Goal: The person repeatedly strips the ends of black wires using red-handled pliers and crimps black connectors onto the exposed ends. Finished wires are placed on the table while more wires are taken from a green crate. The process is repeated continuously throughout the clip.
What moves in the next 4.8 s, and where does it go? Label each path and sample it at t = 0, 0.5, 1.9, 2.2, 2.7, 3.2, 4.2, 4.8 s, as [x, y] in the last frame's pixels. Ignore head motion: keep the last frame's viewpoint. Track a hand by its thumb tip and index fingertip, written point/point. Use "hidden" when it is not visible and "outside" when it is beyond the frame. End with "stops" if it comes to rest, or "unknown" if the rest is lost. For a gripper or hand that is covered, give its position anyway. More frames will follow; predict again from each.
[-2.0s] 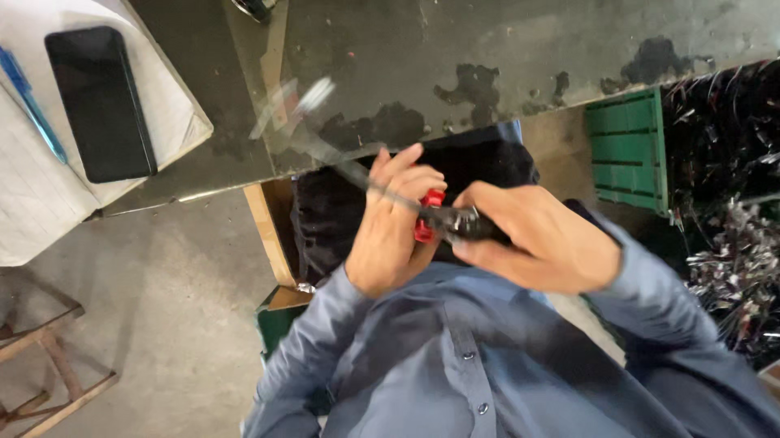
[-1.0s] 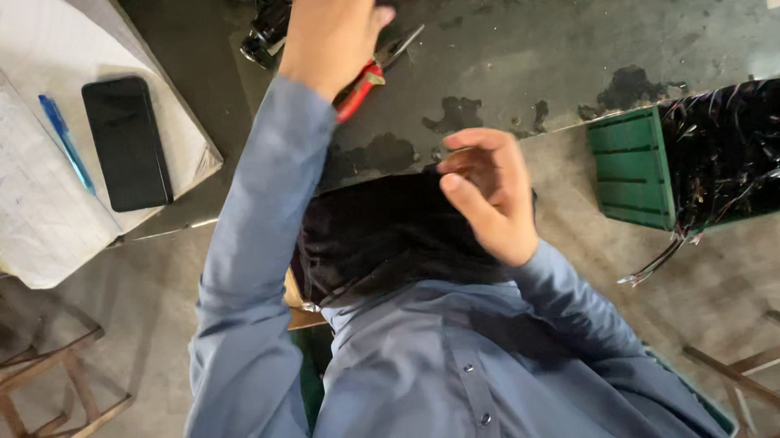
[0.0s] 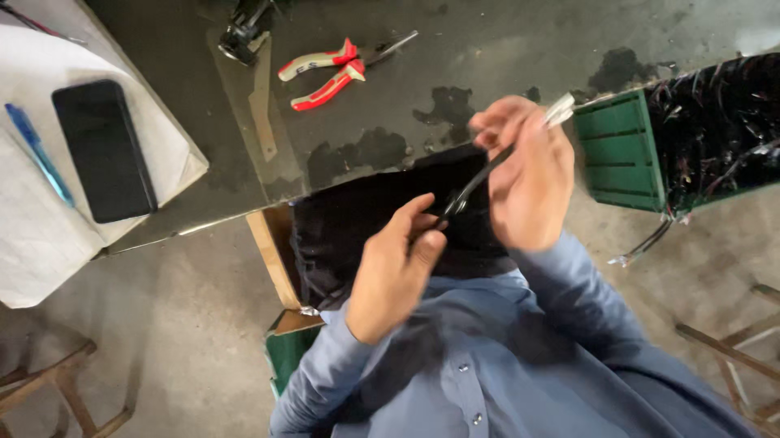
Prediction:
black switch with cable: [475, 183] [316, 229] [332, 189] [318, 189] [351, 167] [323, 203] [347, 173] [420, 108]
left hand: [438, 230]/[435, 211] [327, 249]/[361, 249] [392, 227]/[376, 210] [400, 241]/[382, 223] [401, 232]/[383, 206] [413, 225]/[407, 212] [352, 200]/[368, 175] [374, 112]/[333, 58]
right hand: [471, 158]/[446, 170] [405, 247]/[411, 223] [404, 245]/[400, 207] [408, 253]/[402, 215] [414, 246]/[406, 213] [416, 234]/[418, 215] [415, 231]/[404, 223] [443, 186]/[442, 158]

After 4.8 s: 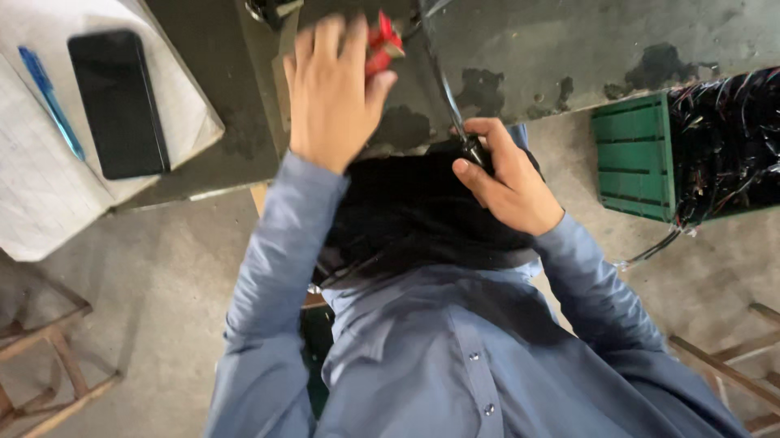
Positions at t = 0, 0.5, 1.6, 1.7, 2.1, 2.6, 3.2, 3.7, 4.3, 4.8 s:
red-handled needle-nose pliers: [385, 39] [435, 203] [419, 204] [419, 204] [417, 181] outside stops
black switch with cable: [444, 88] [388, 141] [397, 116] [399, 119] hidden hidden hidden hidden hidden hidden
black switch with cable: hidden hidden hidden hidden hidden hidden [482, 183] [424, 160] [345, 197] [399, 157]
left hand: [398, 88]/[360, 27] [450, 212]/[440, 196] [435, 217]/[421, 205] [432, 219]/[419, 204] [413, 179]/[409, 166] outside [444, 203]/[450, 200] [415, 182]/[429, 204] [342, 219]/[382, 220] [385, 201]/[399, 219]
right hand: [460, 170]/[461, 141] [460, 215]/[445, 177] [450, 198]/[456, 175] [455, 200]/[461, 176] [649, 48]/[660, 17] [457, 144]/[477, 88] [475, 178]/[459, 166] [441, 179]/[434, 161] [424, 197]/[403, 180] [468, 151]/[426, 136]

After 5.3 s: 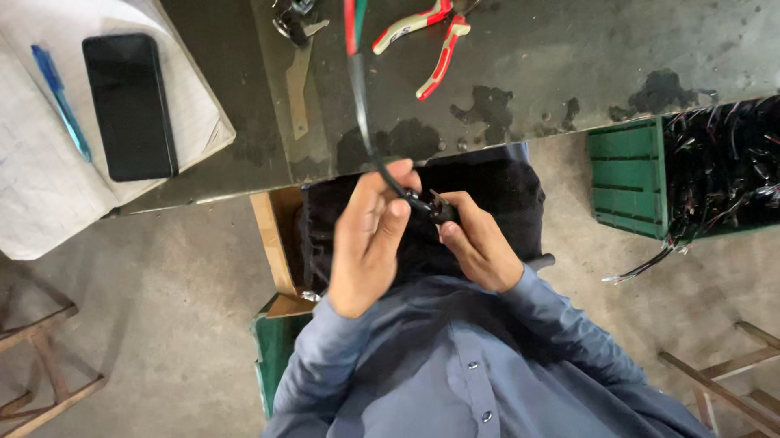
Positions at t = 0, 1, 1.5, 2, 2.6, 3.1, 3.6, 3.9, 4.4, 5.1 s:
red-handled needle-nose pliers: [451, 21] [451, 21] [451, 21] [451, 21] [472, 17] [449, 202] [422, 210] [423, 209] [433, 213] [443, 170]
black switch with cable: [375, 158] [359, 162] [358, 162] [361, 150] [499, 81] [419, 141] [403, 129] [396, 123] [406, 148] hidden
left hand: [404, 194]/[409, 167] [423, 218]/[407, 186] [420, 216]/[403, 180] [433, 222]/[442, 201] [478, 51]/[446, 9] [457, 215]/[447, 197] [426, 220]/[411, 211] [432, 222]/[415, 215] [451, 215]/[442, 197] [444, 182]/[434, 160]
right hand: [440, 224]/[438, 203] [426, 228]/[427, 200] [424, 233]/[424, 199] [440, 220]/[447, 206] [499, 176]/[510, 146] [477, 220]/[467, 179] [456, 199]/[454, 174] [457, 196]/[456, 168] [456, 212]/[466, 187] [702, 125]/[733, 78]

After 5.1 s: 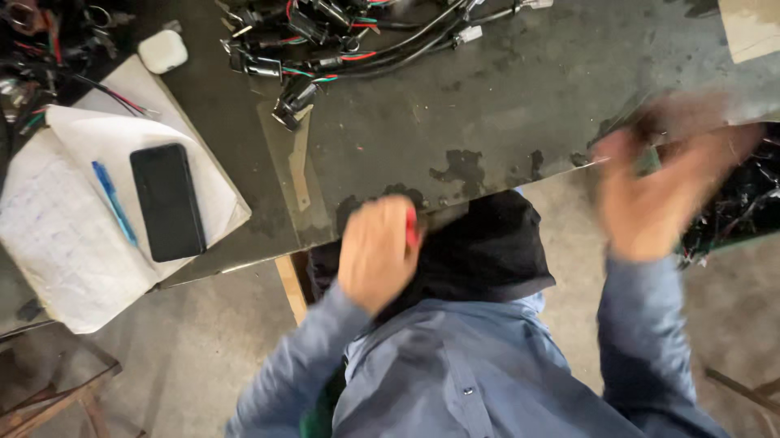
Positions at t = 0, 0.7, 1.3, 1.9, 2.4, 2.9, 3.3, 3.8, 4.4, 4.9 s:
red-handled needle-nose pliers: [413, 226] [444, 80] [444, 80] [444, 80] [444, 80] [444, 80] [444, 80] [444, 80] [444, 80] [414, 234]
black switch with cable: hidden hidden [427, 182] [480, 195] [343, 197] [351, 179] [360, 175] [369, 216] [422, 174] [447, 158]
left hand: [423, 234]/[411, 216] [345, 48]/[347, 7] [403, 199]/[410, 178] [444, 238]/[444, 220] [344, 213]/[374, 226] [421, 225]/[410, 193] [414, 236]/[405, 206] [433, 241]/[438, 222] [455, 234]/[439, 202] [427, 257]/[420, 238]
right hand: [633, 161]/[654, 117] [446, 261]/[448, 248] [407, 242]/[399, 237] [498, 157]/[463, 174] [420, 253]/[422, 239] [430, 241]/[425, 219] [429, 250]/[421, 221] [428, 248]/[434, 226] [478, 243]/[467, 231] [476, 233]/[473, 209]

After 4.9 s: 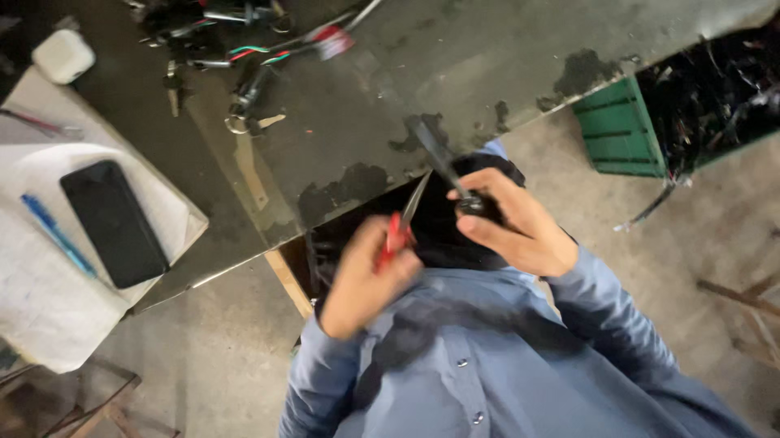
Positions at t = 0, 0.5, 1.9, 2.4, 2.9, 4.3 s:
red-handled needle-nose pliers: [397, 234] [404, 220] [405, 244] [373, 87] stops
black switch with cable: [427, 140] [389, 152] [365, 179] hidden hidden hidden
left hand: [418, 248]/[409, 228] [430, 233]/[424, 213] [421, 246]/[406, 231] unknown
right hand: [467, 217]/[461, 191] [442, 222]/[435, 180] [417, 239]/[424, 213] [499, 183]/[511, 163] [451, 216]/[450, 200] [404, 241]/[405, 214]

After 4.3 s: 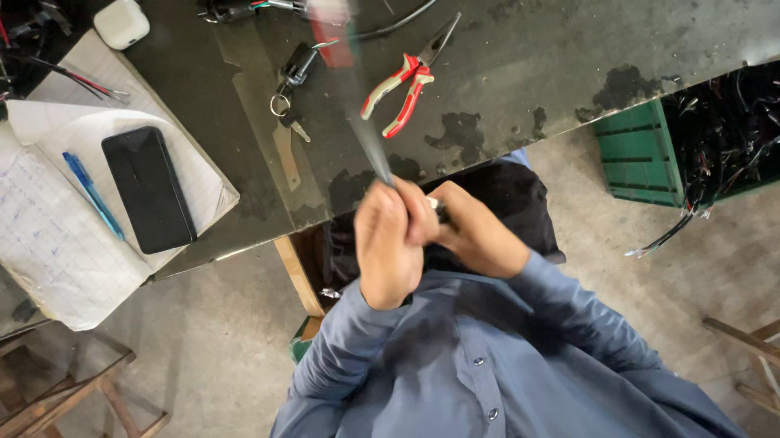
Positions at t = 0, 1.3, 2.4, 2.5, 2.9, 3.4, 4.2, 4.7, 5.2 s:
red-handled needle-nose pliers: [416, 72] [416, 72] [416, 72] [416, 72] [416, 72] [416, 72] [416, 72] [412, 68] [431, 232]
black switch with cable: [380, 164] [330, 194] [361, 174] [357, 171] [361, 180] [364, 234] [361, 194] [486, 106] [414, 169]
left hand: [378, 192]/[409, 209] [334, 209]/[371, 229] [415, 220]/[405, 210] [417, 217]/[408, 211] [422, 220]/[409, 201] [452, 247]/[453, 219] [434, 241]/[440, 227] [429, 97]/[391, 61] [441, 248]/[437, 230]
right hand: [421, 237]/[424, 211] [407, 261]/[414, 247] [429, 239]/[428, 223] [427, 239]/[424, 235] [428, 240]/[423, 223] [449, 241]/[447, 225] [446, 243]/[442, 247] [478, 200]/[490, 173] [464, 236]/[457, 204]

